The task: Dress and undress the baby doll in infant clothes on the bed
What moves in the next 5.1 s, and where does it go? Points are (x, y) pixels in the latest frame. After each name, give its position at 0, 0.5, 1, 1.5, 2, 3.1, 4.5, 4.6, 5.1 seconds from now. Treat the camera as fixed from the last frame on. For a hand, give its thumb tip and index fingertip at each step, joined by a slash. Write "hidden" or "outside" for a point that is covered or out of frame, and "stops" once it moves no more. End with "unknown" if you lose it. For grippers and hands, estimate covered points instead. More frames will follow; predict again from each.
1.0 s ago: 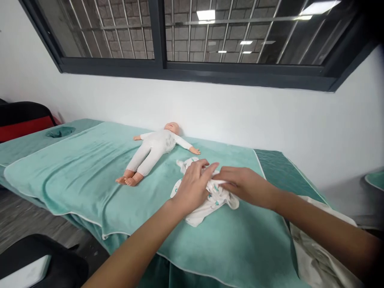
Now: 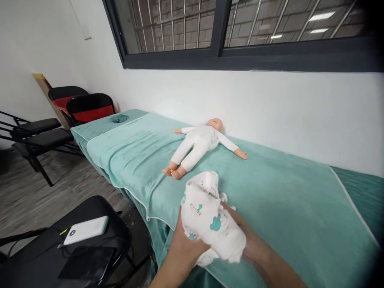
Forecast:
white baby garment with teal prints: (210, 220) (208, 205) (203, 206) (200, 204) stops
left hand: (217, 236)/(196, 196) (198, 201)/(197, 194) (199, 201)/(196, 197) (201, 202)/(193, 193) (203, 201)/(195, 195) (200, 204)/(193, 196) stops
right hand: (207, 228)/(196, 204) (218, 155)/(219, 150) (218, 145)/(217, 146) (221, 142)/(218, 144) (217, 141)/(215, 141) (207, 144)/(208, 148) (221, 143)/(217, 138) (219, 147)/(214, 137) (214, 148)/(211, 135)

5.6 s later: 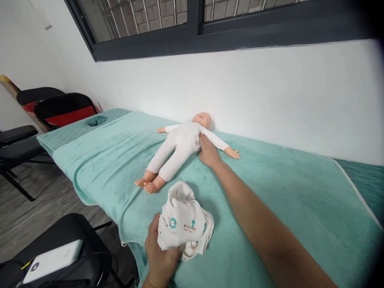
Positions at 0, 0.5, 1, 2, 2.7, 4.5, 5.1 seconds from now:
white baby garment with teal prints: (185, 222) (182, 226) (185, 222) (185, 221) (185, 219) hidden outside
left hand: (178, 231)/(169, 219) (179, 230)/(169, 214) (177, 231)/(166, 215) (177, 231)/(168, 217) (176, 231)/(161, 216) unknown
right hand: (203, 152)/(198, 135) (198, 154)/(201, 151) (200, 151)/(198, 154) (204, 151)/(201, 151) (201, 146)/(200, 149) (210, 182)/(207, 175) outside

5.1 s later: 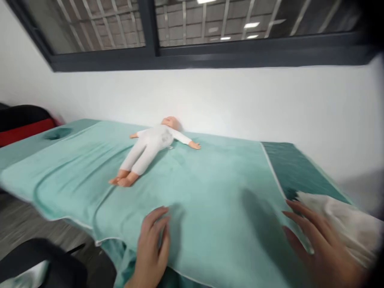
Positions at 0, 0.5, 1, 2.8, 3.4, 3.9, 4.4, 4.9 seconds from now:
cream long-sleeved baby shirt: (348, 224) (349, 254) (236, 202) (231, 185) (232, 196) (233, 196) (225, 209) (209, 177)
cream patterned baby pants: hidden hidden (243, 191) (210, 199) (337, 218) (330, 216) (346, 237) (346, 237)
left hand: (166, 229)/(170, 218) (234, 191)/(236, 190) (213, 184)/(210, 173) (210, 187)/(210, 182) (215, 183)/(208, 172) (213, 180)/(209, 172) (229, 168)/(225, 173) (157, 152)/(165, 145)
right hand: (285, 231)/(281, 212) (354, 237)/(350, 221) (250, 175)/(247, 165) (223, 206)/(217, 195) (349, 214)/(349, 204) (317, 209)/(324, 192) (235, 165)/(221, 163) (286, 162)/(265, 153)

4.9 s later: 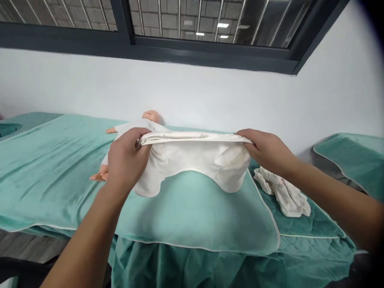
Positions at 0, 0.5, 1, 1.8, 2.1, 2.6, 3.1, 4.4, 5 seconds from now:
cream long-sleeved baby shirt: (193, 158) (203, 183) (199, 183) (198, 170) (198, 168) (198, 170) (197, 170) (207, 169) (207, 169)
left hand: (147, 142)/(153, 136) (164, 150)/(158, 151) (184, 167)/(187, 163) (190, 151)/(183, 143) (190, 150)/(182, 144) (190, 151)/(182, 146) (190, 153)/(187, 149) (159, 163)/(159, 154) (148, 148)/(149, 144)
right hand: (246, 143)/(233, 139) (240, 151)/(236, 149) (210, 170)/(212, 163) (204, 152)/(211, 144) (202, 151)/(209, 145) (201, 152)/(208, 147) (196, 155)/(196, 153) (185, 151)/(184, 148) (183, 149)/(187, 144)

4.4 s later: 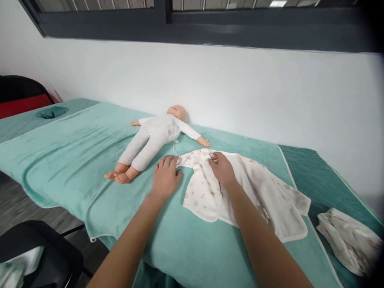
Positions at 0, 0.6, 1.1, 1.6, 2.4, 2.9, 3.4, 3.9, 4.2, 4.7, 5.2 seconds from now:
cream long-sleeved baby shirt: (240, 192) (239, 191) (240, 190) (243, 191) (243, 192) (243, 193) (242, 193) (238, 193) (239, 192) (238, 190) (231, 190)
left hand: (178, 170)/(180, 158) (168, 148)/(170, 144) (182, 156)/(185, 152) (182, 166)/(179, 159) (178, 161)/(175, 156) (211, 203)/(212, 193) (213, 213)/(217, 210) (168, 187)/(160, 180) (185, 195)/(190, 188) (191, 194)/(195, 191) (194, 195)/(199, 192)
right hand: (211, 159)/(211, 155) (209, 157)/(214, 149) (207, 158)/(208, 151) (218, 160)/(217, 154) (219, 161)/(218, 157) (220, 161)/(219, 158) (217, 162)/(221, 161) (205, 157)/(205, 150) (201, 163)/(195, 161) (196, 168)/(194, 158) (246, 172)/(246, 161)

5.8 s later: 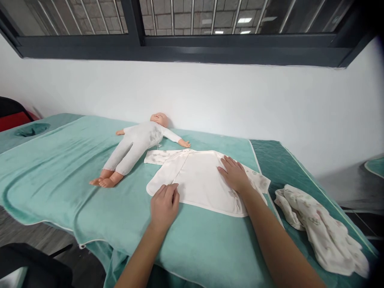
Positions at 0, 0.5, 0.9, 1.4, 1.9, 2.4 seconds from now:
left hand: (174, 190)/(178, 187) (174, 190)/(178, 187) (187, 164)/(190, 159) (191, 145)/(192, 147) (192, 156)/(196, 152) (187, 184)/(189, 173)

